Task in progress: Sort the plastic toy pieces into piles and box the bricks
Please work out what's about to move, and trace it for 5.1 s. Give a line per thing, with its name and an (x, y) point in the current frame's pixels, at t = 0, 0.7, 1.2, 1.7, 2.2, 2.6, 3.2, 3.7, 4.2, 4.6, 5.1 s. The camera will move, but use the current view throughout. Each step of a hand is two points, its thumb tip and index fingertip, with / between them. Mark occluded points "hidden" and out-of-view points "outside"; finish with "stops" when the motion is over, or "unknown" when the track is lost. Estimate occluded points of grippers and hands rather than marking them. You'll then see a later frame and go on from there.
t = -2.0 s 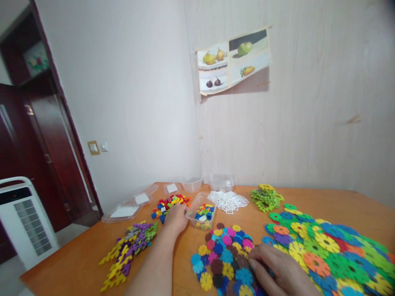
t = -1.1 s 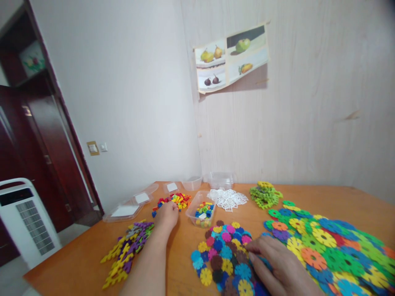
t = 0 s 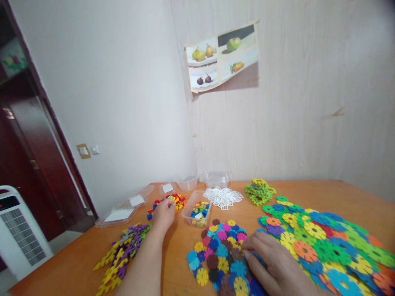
left hand: (174, 204)/(176, 205) (177, 197)/(178, 197) (180, 210)/(182, 199) (181, 211)/(183, 212) (176, 200)/(179, 196) (181, 208)/(182, 207) (186, 207)/(185, 210) (186, 209)/(186, 211) (183, 208)/(182, 211) (174, 196)/(177, 195) (178, 212)/(179, 215)
right hand: (248, 253)/(244, 257) (247, 252)/(243, 258) (248, 253)/(244, 258) (248, 254)/(244, 259) (247, 253)/(244, 259) (249, 252)/(242, 250) (232, 207)/(228, 206) (221, 202)/(220, 204) (217, 199)/(218, 208) (216, 199)/(216, 204) (213, 201)/(213, 194)

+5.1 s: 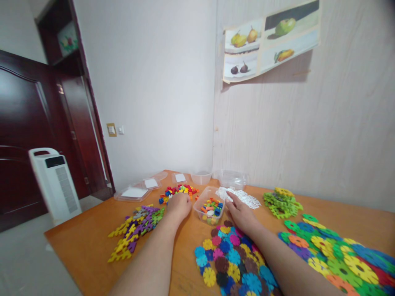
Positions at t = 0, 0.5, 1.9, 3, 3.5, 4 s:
left hand: (188, 202)/(189, 206) (186, 196)/(187, 199) (184, 208)/(188, 208) (181, 203)/(184, 203) (189, 187)/(190, 186) (185, 203)/(188, 201)

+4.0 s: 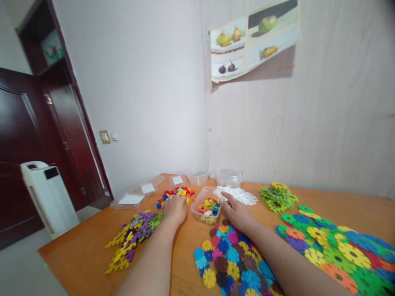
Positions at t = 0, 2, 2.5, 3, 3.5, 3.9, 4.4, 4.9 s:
right hand: (222, 200)/(221, 194) (224, 195)/(220, 190) (208, 204)/(206, 208) (218, 199)/(213, 198) (212, 201)/(207, 196) (212, 198)/(207, 195) (228, 199)/(226, 199) (236, 209)/(234, 214)

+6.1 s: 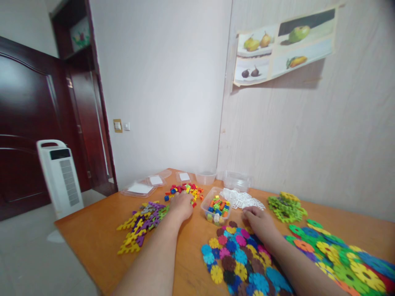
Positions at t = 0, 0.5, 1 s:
left hand: (188, 204)/(193, 203) (193, 195)/(193, 198) (188, 189)/(191, 188)

